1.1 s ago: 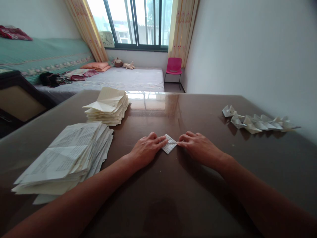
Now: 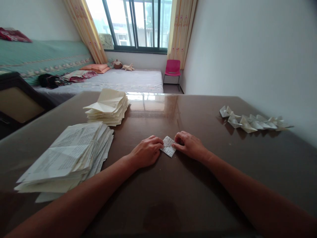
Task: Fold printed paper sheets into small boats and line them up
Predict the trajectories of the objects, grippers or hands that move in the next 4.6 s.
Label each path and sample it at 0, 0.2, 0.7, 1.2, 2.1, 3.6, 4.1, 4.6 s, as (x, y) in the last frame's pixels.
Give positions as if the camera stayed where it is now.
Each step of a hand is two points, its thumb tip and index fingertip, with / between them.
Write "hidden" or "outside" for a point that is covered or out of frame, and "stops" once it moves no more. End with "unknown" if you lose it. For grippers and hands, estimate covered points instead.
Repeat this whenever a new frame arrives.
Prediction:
left hand: (158, 149)/(164, 150) (160, 151)/(166, 151) (164, 145)/(167, 142) (162, 145)/(166, 140) (162, 142)/(158, 146) (162, 150)/(170, 143) (157, 151)/(168, 145) (157, 150)/(165, 147)
right hand: (173, 144)/(177, 143) (174, 145)/(175, 145) (171, 146)/(173, 138) (173, 144)/(172, 143) (173, 140)/(175, 143) (183, 148)/(175, 148) (174, 150)/(164, 142) (173, 147)/(165, 139)

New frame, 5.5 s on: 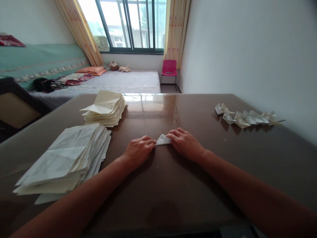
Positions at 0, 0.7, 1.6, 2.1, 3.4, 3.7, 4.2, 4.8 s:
left hand: (152, 147)/(156, 148) (150, 141)/(153, 142) (153, 134)/(156, 129) (164, 141)/(166, 132) (165, 146)/(163, 136) (163, 146)/(163, 135) stops
right hand: (171, 142)/(167, 139) (167, 143)/(164, 137) (167, 138)/(167, 141) (165, 140)/(164, 133) (164, 145)/(160, 135) (165, 144)/(159, 133) (164, 144)/(161, 129) (165, 144)/(160, 131)

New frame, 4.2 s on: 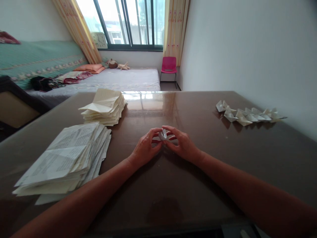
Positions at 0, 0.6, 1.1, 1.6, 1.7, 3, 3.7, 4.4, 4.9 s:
printed paper sheet folded into a boat: (164, 136) (163, 137) (164, 138) (163, 138) (163, 137) (162, 138) (165, 142) stops
left hand: (163, 143)/(163, 132) (163, 143)/(164, 133) (165, 143)/(165, 134) (162, 144)/(165, 137) (163, 145)/(165, 137) (155, 142)/(161, 140) (163, 142)/(163, 142) (161, 149)/(170, 147) (161, 154)/(168, 148)
right hand: (165, 143)/(162, 128) (166, 143)/(161, 130) (166, 142)/(161, 130) (166, 142)/(161, 131) (164, 141)/(161, 131) (169, 140)/(165, 138) (166, 140)/(170, 137) (168, 141)/(167, 142) (172, 145)/(160, 140)

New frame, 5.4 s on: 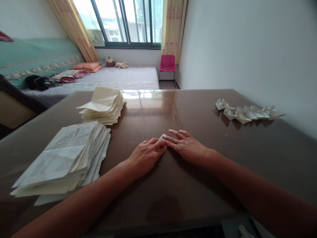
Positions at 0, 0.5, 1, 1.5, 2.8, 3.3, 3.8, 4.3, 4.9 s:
left hand: (162, 154)/(168, 149) (161, 155)/(169, 149) (161, 153)/(168, 149) (162, 153)/(167, 151) (162, 140)/(164, 139) (162, 138)/(161, 139) (154, 134)/(153, 134) (153, 135)/(152, 135) (156, 138)/(156, 138)
right hand: (174, 147)/(162, 142) (174, 148)/(164, 141) (172, 148)/(164, 142) (166, 140)/(165, 133) (167, 141)/(167, 140) (169, 137)/(168, 139) (175, 135)/(175, 133) (179, 136)/(176, 132) (172, 145)/(168, 138)

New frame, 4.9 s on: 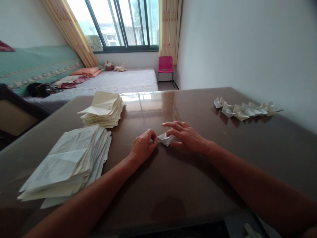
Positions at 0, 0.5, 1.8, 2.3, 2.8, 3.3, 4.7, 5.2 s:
left hand: (156, 139)/(156, 139) (155, 139)/(154, 139) (162, 141)/(162, 140) (163, 141)/(162, 137) (164, 143)/(162, 138) (164, 145)/(161, 147) (162, 143)/(162, 143) (162, 144)/(165, 146)
right hand: (172, 145)/(167, 138) (173, 141)/(178, 139) (170, 141)/(168, 137) (171, 140)/(170, 135) (170, 138)/(171, 136) (167, 143)/(166, 142) (173, 143)/(170, 132) (171, 139)/(169, 140)

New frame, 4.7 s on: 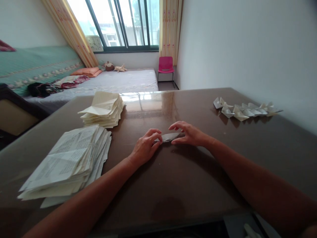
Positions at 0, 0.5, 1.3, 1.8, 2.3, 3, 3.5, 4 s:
printed paper sheet folded into a boat: (169, 138) (168, 141) (167, 142) (180, 128) (245, 110) (230, 97) (229, 99) (238, 94)
left hand: (161, 143)/(162, 143) (162, 144)/(165, 147) (160, 144)/(165, 143) (155, 140)/(159, 138) (156, 143)/(160, 143) stops
right hand: (173, 143)/(170, 132) (171, 139)/(169, 140) (169, 143)/(169, 139) (184, 131)/(185, 132) (237, 110)/(239, 110) (229, 99)/(232, 99) (226, 102)/(232, 102) (204, 110)/(204, 114)

